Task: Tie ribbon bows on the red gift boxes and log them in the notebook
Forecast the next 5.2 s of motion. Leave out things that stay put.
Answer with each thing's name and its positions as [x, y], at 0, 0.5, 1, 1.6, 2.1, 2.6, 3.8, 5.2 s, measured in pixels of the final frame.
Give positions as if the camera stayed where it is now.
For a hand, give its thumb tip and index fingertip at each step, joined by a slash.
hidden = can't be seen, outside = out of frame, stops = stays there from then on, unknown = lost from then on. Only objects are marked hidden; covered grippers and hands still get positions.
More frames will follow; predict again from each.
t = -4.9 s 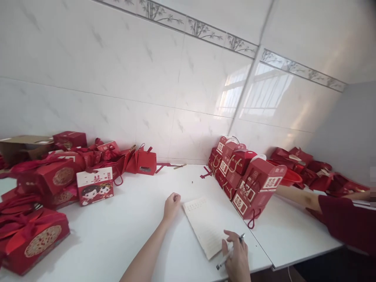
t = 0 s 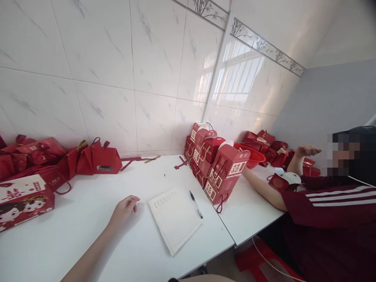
red gift box with strap loop: [105, 160] [105, 160] [105, 160] [105, 160] [105, 160] [105, 160] hidden [185, 245]

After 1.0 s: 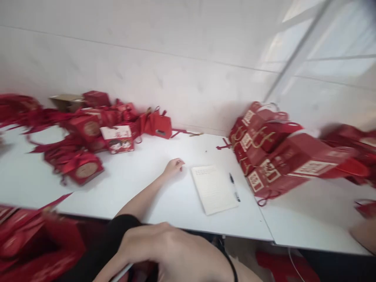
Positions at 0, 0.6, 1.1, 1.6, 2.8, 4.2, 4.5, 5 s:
red gift box with strap loop: [160, 125] [160, 125] [160, 125] [160, 125] hidden [222, 210] stops
right hand: outside outside outside/[27, 270] [140, 234]/[139, 226] [223, 208]/[220, 210] [238, 197]/[232, 199] [235, 202]/[233, 202] [234, 203]/[232, 202]

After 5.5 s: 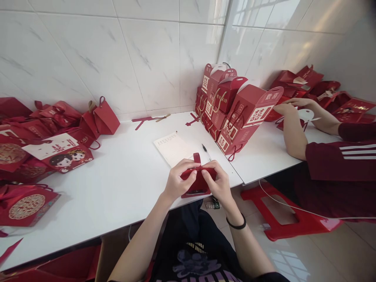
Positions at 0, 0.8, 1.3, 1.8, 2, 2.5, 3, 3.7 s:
red gift box with strap loop: [197, 181] [199, 182] [203, 179] [203, 179] [201, 179] [198, 184] [196, 183] [209, 192]
left hand: [195, 171]/[201, 167] [195, 170]/[200, 167] [194, 170]/[200, 167] [195, 170]/[200, 168] [195, 170]/[200, 167] [195, 171]/[200, 168] [194, 171]/[199, 166] [193, 175]/[189, 161]
right hand: [204, 170]/[202, 170] [204, 169]/[202, 170] [231, 182]/[237, 174] [219, 173]/[222, 166] [213, 164]/[214, 157] [219, 151]/[218, 155] [205, 172]/[201, 168] [206, 171]/[202, 170]

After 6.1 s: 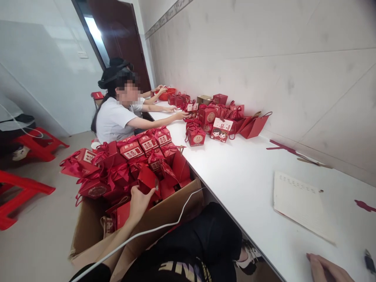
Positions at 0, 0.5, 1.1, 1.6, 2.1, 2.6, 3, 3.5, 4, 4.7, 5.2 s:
black and clear pen: [370, 265] [370, 265] [370, 265] [365, 214] [344, 205] [343, 204] [340, 204] [343, 207] [343, 207] [354, 215] [357, 243]
lined notebook: [302, 204] [302, 204] [302, 204] [298, 194] [292, 206] [293, 213] stops

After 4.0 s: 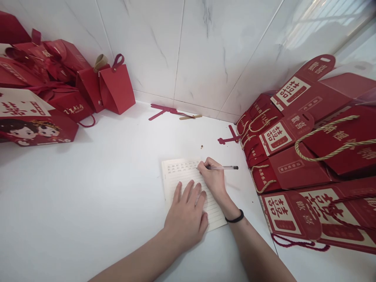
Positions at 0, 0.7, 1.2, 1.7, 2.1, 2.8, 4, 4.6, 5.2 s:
black and clear pen: [219, 167] [225, 171] [232, 194] [229, 197] stops
hexagonal red gift box with ribbon bow and gold emblem: outside outside outside outside [64, 227] [123, 266] outside outside outside
left hand: [207, 211]/[206, 194] [209, 226]/[206, 202] outside outside outside/[20, 218] outside/[80, 274] outside outside outside
right hand: [201, 163]/[206, 172] [207, 156]/[208, 159] [226, 192]/[223, 182] [238, 241]/[234, 221] [240, 276]/[232, 250] [242, 280]/[235, 254] outside outside outside

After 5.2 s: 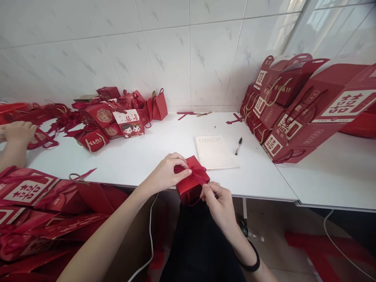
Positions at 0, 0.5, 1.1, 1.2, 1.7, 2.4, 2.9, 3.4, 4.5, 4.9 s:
left hand: [191, 171]/[190, 173] [190, 171]/[188, 174] [190, 170]/[188, 173] [190, 169]/[188, 173] [191, 171]/[190, 173] [192, 173]/[190, 176] [192, 174]/[190, 176] [179, 174]/[182, 167] [177, 172]/[176, 173] [174, 176]/[175, 173]
right hand: [204, 185]/[203, 202] [206, 188]/[204, 206] [185, 201]/[191, 202] [175, 194]/[173, 191] [182, 190]/[180, 196] [214, 195]/[213, 186] [215, 186]/[222, 204] [207, 161]/[203, 160] [199, 169]/[199, 169] [204, 168]/[202, 164]

